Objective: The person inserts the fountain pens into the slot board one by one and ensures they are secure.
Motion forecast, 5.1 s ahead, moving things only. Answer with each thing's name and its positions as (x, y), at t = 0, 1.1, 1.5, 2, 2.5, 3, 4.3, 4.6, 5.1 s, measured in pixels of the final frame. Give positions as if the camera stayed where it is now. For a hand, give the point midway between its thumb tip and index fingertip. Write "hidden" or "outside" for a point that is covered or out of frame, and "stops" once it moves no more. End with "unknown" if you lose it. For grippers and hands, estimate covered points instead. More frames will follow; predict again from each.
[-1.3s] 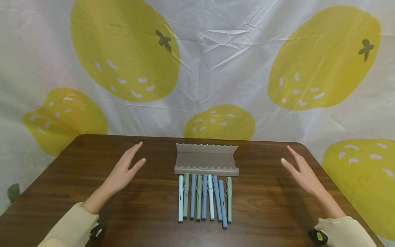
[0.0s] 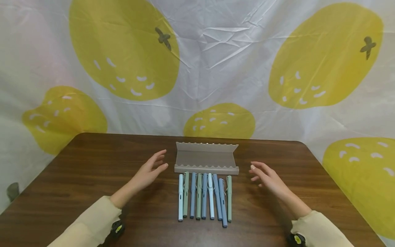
green fountain pen: (230, 198) (230, 198) (230, 198) (235, 199) (237, 199) (238, 191) (240, 153) (240, 146) (237, 149)
left hand: (171, 155) (182, 144) (181, 140) (179, 137) (180, 138) stops
right hand: (251, 162) (229, 175) (226, 177) (228, 179) (230, 179) (233, 169) (242, 136) (243, 131) (238, 135)

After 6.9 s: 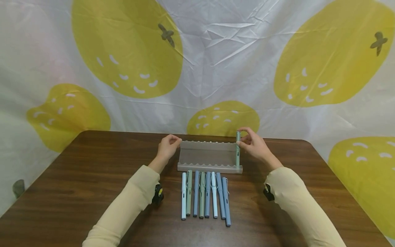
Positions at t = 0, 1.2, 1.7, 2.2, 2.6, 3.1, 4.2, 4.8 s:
blue fountain pen: (226, 202) (226, 202) (226, 202) (234, 202) (239, 204) (241, 201) (239, 172) (238, 157)
right hand: (237, 136) (235, 154) (226, 177) (229, 178) (228, 182) (229, 178) (233, 150) (234, 137)

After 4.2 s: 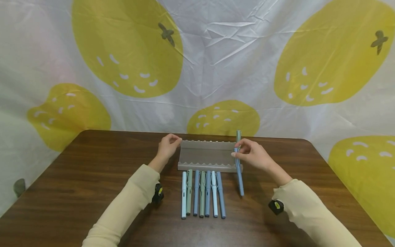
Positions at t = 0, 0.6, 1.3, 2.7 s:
blue fountain pen: (239, 172) (238, 156) (238, 142) (234, 149)
right hand: (234, 149) (235, 136) (238, 123) (234, 135)

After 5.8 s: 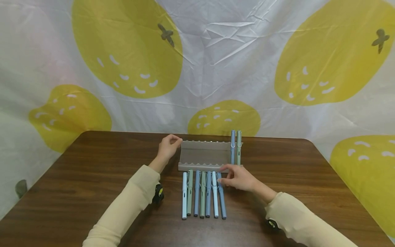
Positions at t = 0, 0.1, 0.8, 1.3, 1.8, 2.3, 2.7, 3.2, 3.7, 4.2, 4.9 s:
blue fountain pen: (222, 196) (222, 195) (225, 196) (229, 196) (231, 196) (230, 191) (229, 181) (229, 170) (230, 159) (229, 150) (229, 143)
right hand: (220, 173) (219, 173) (220, 176) (221, 176) (222, 175) (224, 169) (225, 160) (227, 151) (229, 142) (229, 135) (230, 128)

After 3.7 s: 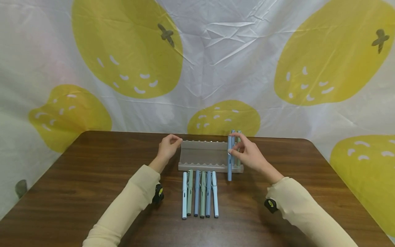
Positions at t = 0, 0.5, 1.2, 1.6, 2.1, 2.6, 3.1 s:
blue fountain pen: (230, 158) (229, 150) (229, 143) (228, 146) stops
right hand: (229, 142) (229, 135) (230, 128) (229, 132) (227, 136) stops

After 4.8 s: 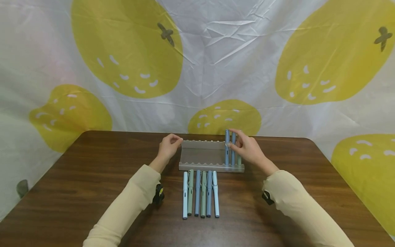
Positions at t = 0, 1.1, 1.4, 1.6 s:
right hand: (228, 136) (229, 156) (227, 161) (225, 164)

